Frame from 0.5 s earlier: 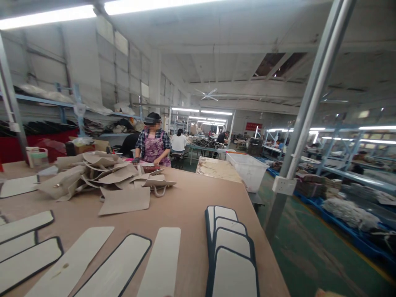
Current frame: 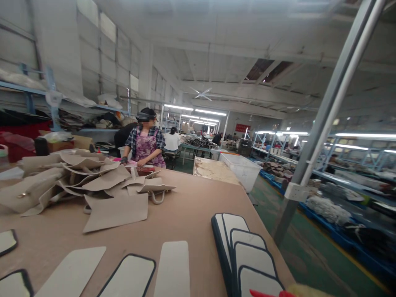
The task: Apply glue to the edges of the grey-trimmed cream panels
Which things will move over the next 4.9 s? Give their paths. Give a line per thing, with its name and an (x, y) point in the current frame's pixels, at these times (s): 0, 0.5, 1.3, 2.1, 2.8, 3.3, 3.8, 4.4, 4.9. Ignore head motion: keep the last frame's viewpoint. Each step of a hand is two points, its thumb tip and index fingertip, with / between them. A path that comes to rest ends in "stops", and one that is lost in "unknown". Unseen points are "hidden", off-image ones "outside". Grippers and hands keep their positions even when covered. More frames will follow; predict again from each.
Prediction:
grey-trimmed cream panel: (260, 285) outside outside outside outside outside outside outside outside

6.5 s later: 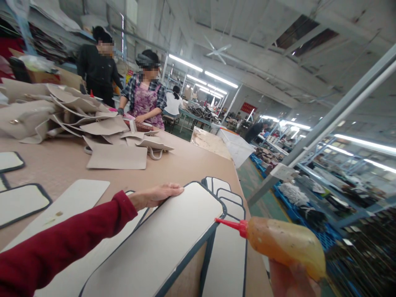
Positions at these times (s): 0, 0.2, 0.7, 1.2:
glue squeeze bottle with red nozzle: (283, 245) (278, 242) (277, 238) (281, 247)
right hand: (296, 257)/(293, 235) (291, 253)/(290, 232) (293, 248)/(285, 226) (300, 259)/(289, 237)

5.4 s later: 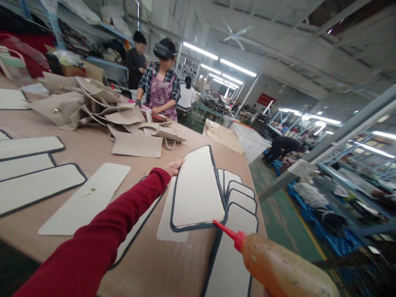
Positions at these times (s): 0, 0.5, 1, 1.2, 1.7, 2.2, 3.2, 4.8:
grey-trimmed cream panel: (197, 188) (197, 190) (197, 192) (196, 201) (196, 205) (199, 203) (191, 197) hidden
glue squeeze bottle with red nozzle: (285, 271) (294, 260) (305, 248) (309, 242) (319, 211) (303, 191) (298, 248) hidden

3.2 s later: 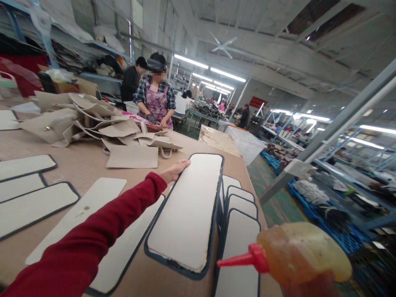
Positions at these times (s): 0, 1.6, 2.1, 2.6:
grey-trimmed cream panel: (189, 208) hidden (212, 208) (195, 210)
left hand: (193, 162)/(190, 164) (195, 219)/(197, 211) (220, 196)/(225, 190) (204, 193)/(216, 187)

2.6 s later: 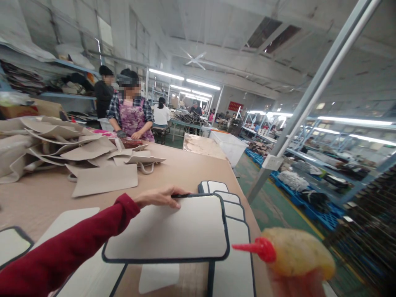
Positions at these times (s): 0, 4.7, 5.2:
grey-trimmed cream panel: (170, 230) (141, 243) (151, 237)
left hand: (180, 209)/(192, 199) (159, 214)/(179, 208) (160, 214)/(179, 203)

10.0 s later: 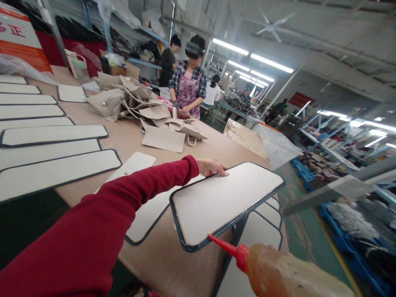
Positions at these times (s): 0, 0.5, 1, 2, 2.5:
grey-trimmed cream panel: (224, 200) (223, 194) (213, 200) (199, 199) (198, 202)
left hand: (230, 179)/(234, 176) (226, 173)/(229, 170) (228, 178)/(229, 173) (218, 181)/(229, 178) (217, 182)/(229, 182)

